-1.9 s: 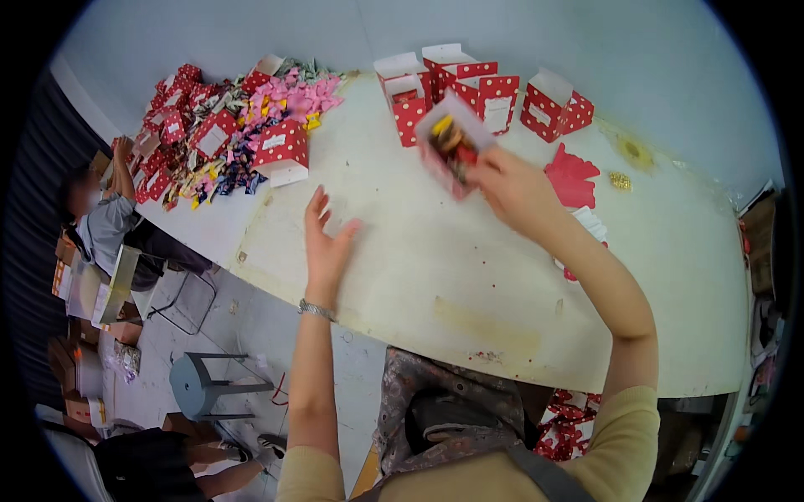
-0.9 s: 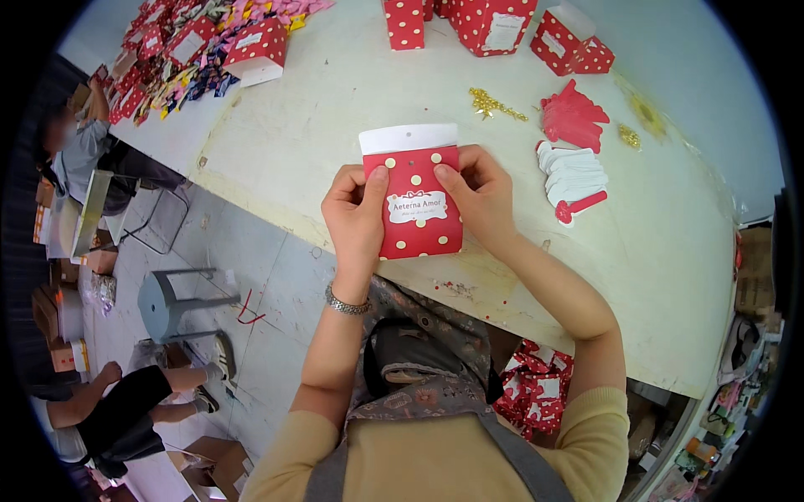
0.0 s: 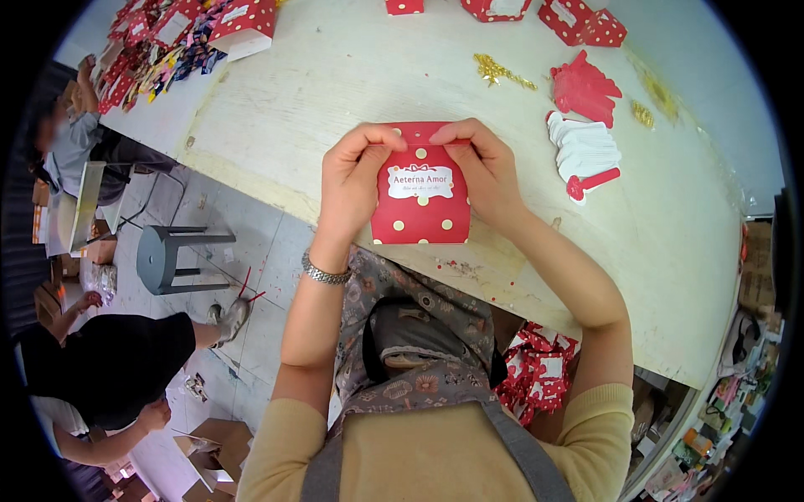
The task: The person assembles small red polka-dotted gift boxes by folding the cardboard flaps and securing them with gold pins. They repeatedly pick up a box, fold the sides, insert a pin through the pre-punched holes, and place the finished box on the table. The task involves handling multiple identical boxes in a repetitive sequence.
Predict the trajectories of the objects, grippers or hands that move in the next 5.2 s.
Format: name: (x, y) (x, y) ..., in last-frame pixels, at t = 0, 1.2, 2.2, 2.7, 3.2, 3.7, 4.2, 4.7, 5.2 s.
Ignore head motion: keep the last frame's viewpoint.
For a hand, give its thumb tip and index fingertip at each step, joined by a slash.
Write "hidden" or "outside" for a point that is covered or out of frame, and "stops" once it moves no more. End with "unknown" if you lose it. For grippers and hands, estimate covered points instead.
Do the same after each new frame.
red polka-dot gift box with candy: (420, 184) (396, 136) (414, 144) (416, 146) (421, 149) stops
red paper handle strip: (592, 182) (592, 182) (404, 73) (392, 78) (399, 81) (401, 89) (404, 85) (406, 87) (411, 92)
small gold pin: hidden hidden hidden hidden hidden (482, 58) (508, 125) (436, 149) (443, 139)
left hand: (386, 139)/(394, 130) (371, 123)/(365, 112) (403, 120)/(394, 99) (396, 126)/(382, 103) (403, 134)/(388, 109) (406, 136)/(392, 112) (407, 134)/(392, 109) (410, 132)/(400, 111) (414, 138)/(404, 115)
right hand: (451, 141)/(436, 135) (451, 206)/(451, 184) (425, 164)/(424, 144) (503, 82)/(502, 78) (512, 85)/(513, 84) (490, 57)/(491, 55) (510, 120)/(515, 127) (438, 154)/(430, 142) (438, 150)/(439, 127)

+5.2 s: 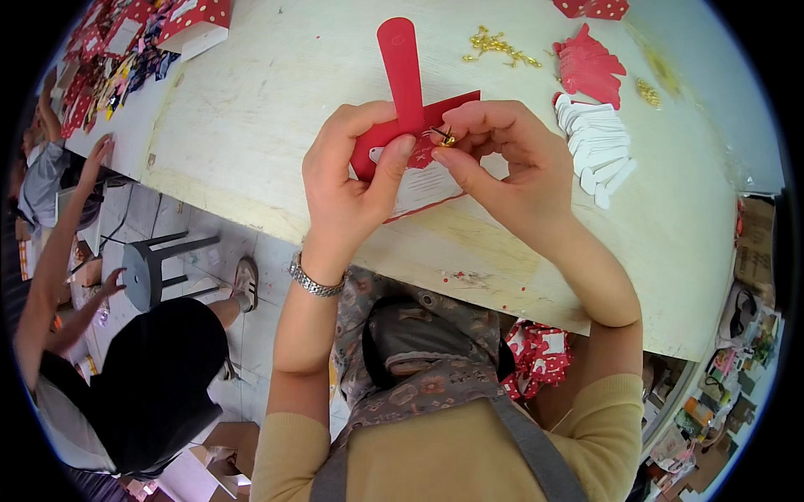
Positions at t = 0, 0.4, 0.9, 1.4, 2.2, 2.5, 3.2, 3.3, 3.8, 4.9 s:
red polka-dot gift box with candy: (417, 157) (420, 158) (420, 156) (423, 158) (423, 160) (423, 157) (422, 163) (422, 164) (416, 178) (411, 179)
red paper handle strip: (403, 82) (397, 84) (384, 84) (386, 89) (385, 94) (382, 92) (411, 102) (414, 101) (453, 99) (404, 122)
small gold pin: (446, 138) (470, 129) (519, 95) (532, 80) (535, 88) (546, 128) stops
small gold pin: hidden hidden hidden hidden hidden (531, 63) (424, 155) (422, 158) (422, 167) (407, 162)
left hand: (410, 137)/(396, 110) (407, 138)/(391, 113) (403, 138)/(383, 113) (406, 141)/(387, 118) (404, 144)/(388, 123) (404, 143)/(385, 120) (415, 149)/(404, 129) (416, 149)/(407, 128) (415, 156)/(404, 141) (377, 119)/(410, 94)
right hand: (441, 155)/(443, 127) (474, 133)/(479, 115) (520, 95)/(525, 93) (532, 87)/(533, 79) (535, 77)/(535, 76) (539, 74)/(537, 70) (439, 171)/(439, 159) (440, 169)/(436, 156) (451, 169)/(444, 164) (415, 176)/(431, 156)

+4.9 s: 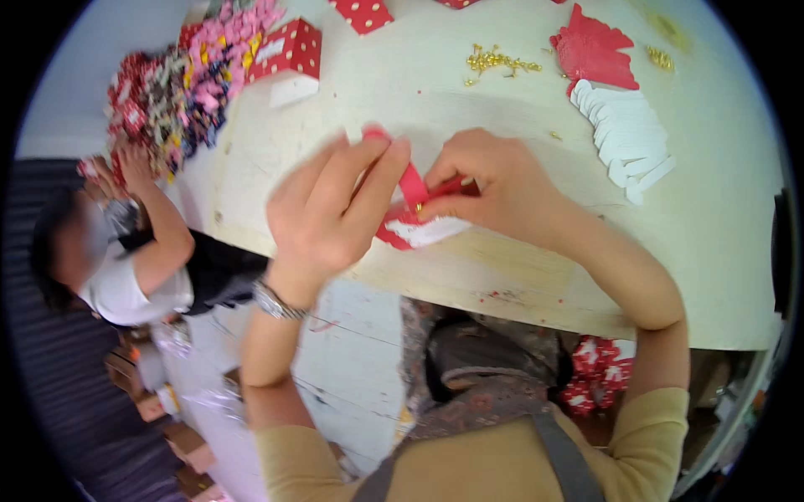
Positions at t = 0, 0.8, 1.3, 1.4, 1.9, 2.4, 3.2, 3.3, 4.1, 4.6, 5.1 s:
red polka-dot gift box with candy: (425, 220) (409, 212) (412, 208) (412, 207) (412, 209) (412, 208) (416, 222) (419, 223) (424, 231) (430, 246) (540, 333)
red paper handle strip: (404, 173) (383, 244) (387, 238) (387, 237) (386, 237) (386, 236) (412, 250) (416, 252) (411, 208) (423, 207) (555, 279)
left hand: (377, 179)/(393, 155) (381, 231)/(361, 229) (383, 232)/(374, 219) (379, 231)/(372, 217) (379, 231)/(368, 217) (384, 227)/(365, 219) (418, 248)/(401, 232) (419, 253)/(403, 237) (422, 222)/(405, 218) (427, 226)/(408, 230) (374, 166)/(368, 139)
right hand: (428, 216)/(438, 196) (421, 249)/(428, 234) (425, 244)/(432, 228) (425, 242)/(433, 224) (424, 247)/(432, 228) (424, 245)/(434, 226) (432, 246)/(440, 231) (432, 246)/(441, 232) (423, 231)/(438, 212) (429, 234)/(442, 216) (560, 319)/(571, 276)

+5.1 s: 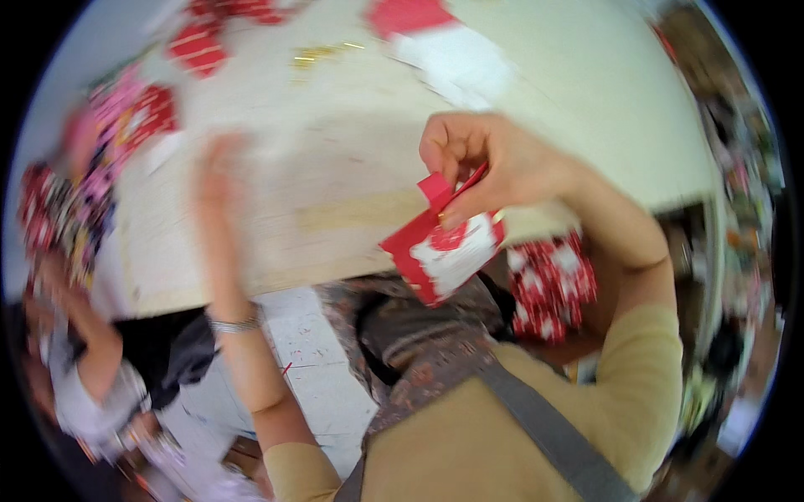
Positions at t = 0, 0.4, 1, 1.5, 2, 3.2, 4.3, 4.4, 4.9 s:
empty red polka-dot gift box: (151, 123) (163, 86) (179, 107) (290, 189) (225, 181) (139, 104) stops
red polka-dot gift box with candy: hidden hidden (195, 1) (195, 1) (195, 1) (195, 1) (150, 86) (154, 92) (162, 85)
empty red polka-dot gift box: outside outside outside outside outside outside outside (225, 3) (68, 164)
left hand: (244, 166)/(236, 146) (197, 117)/(174, 133) (166, 162)/(162, 161) (334, 216)/(215, 188) (202, 191)/(148, 208) (168, 35)/(139, 53) (191, 106)/(157, 107) (195, 108)/(163, 107) (206, 107)/(171, 107)
right hand: (461, 227)/(451, 181) (538, 201)/(524, 173) (444, 149)/(425, 116) (382, 171)/(347, 98) (470, 4)/outside outside outside unknown

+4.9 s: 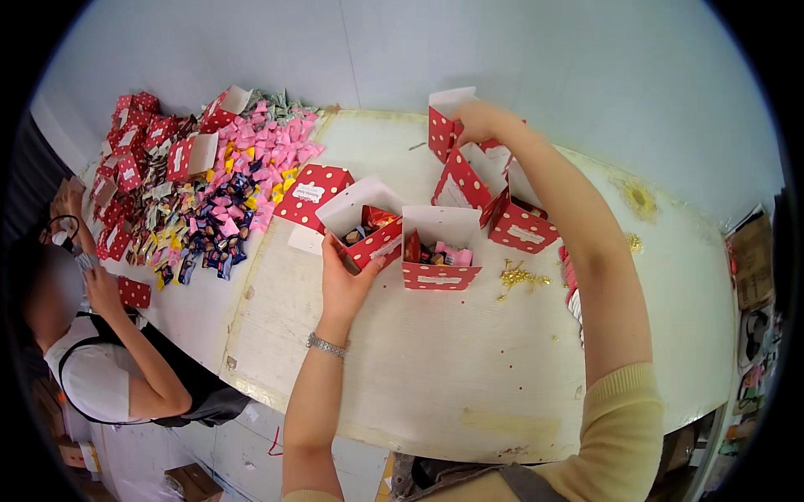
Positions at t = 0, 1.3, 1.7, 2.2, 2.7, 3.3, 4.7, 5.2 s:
red polka-dot gift box with candy: (364, 226) (459, 421) (496, 429) (496, 411) (501, 427) (508, 435) (530, 443) (503, 443)
red polka-dot gift box with candy: (452, 131) (415, 185) (415, 185) (415, 185) (415, 185) (415, 185) (415, 185) hidden
red paper handle strip: hidden hidden (618, 363) (618, 363) (618, 363) (618, 363) (622, 370) (480, 391)
left hand: (382, 260)/(340, 228) (446, 425)/(387, 397) (450, 391)/(448, 394) (444, 359)/(434, 345) (459, 377)/(456, 359) (463, 379)/(474, 380) (469, 406)/(472, 397) (470, 400)/(473, 389)
right hand: (459, 143)/(454, 132) (476, 423)/(490, 383) (491, 386)/(499, 373) (498, 361)/(502, 349) (500, 368)/(492, 357) (506, 376)/(498, 382) (604, 386)/(608, 389) (489, 403)/(488, 398)

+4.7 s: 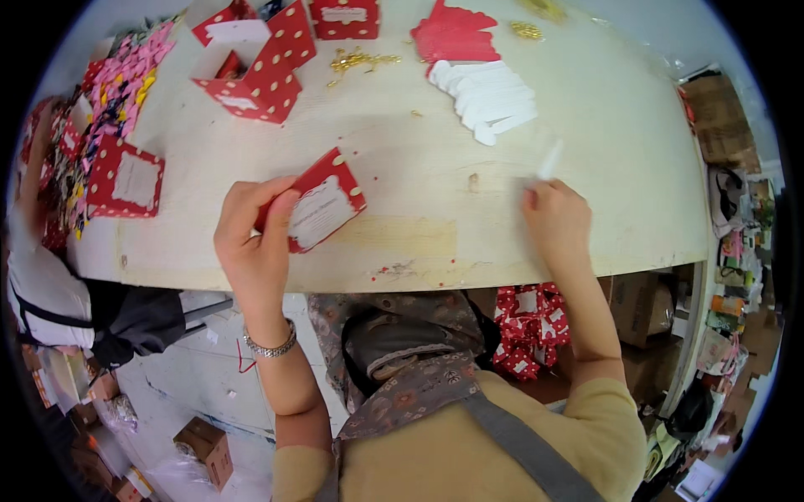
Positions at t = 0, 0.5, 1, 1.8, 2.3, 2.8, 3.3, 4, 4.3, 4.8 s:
red polka-dot gift box with candy: (317, 203) (308, 203) (315, 198) (307, 197) (304, 201) (301, 205) (291, 191) (281, 191) stops
red paper handle strip: (548, 163) (254, 150) (270, 172) (285, 182) (264, 165) (254, 170) (276, 176) (263, 187) stops
small gold pin: (416, 113) (416, 113) (403, 107) (303, 194) (309, 201) (296, 195) hidden hidden hidden hidden
left hand: (288, 196)/(288, 184) (286, 187)/(288, 173) (296, 196)/(277, 185) (302, 197)/(291, 183) (305, 195)/(288, 185) (268, 196)/(254, 203) (255, 200)/(263, 168) (264, 207)/(262, 185) (261, 210)/(258, 183) (266, 215)/(260, 189)
right hand: (531, 190)/(538, 196) (315, 189)/(320, 187) (414, 101)/(422, 100) (321, 203)/(314, 195) (327, 197)/(315, 184) (306, 196)/(311, 177) (305, 206)/(315, 187) (298, 214)/(309, 196) stops

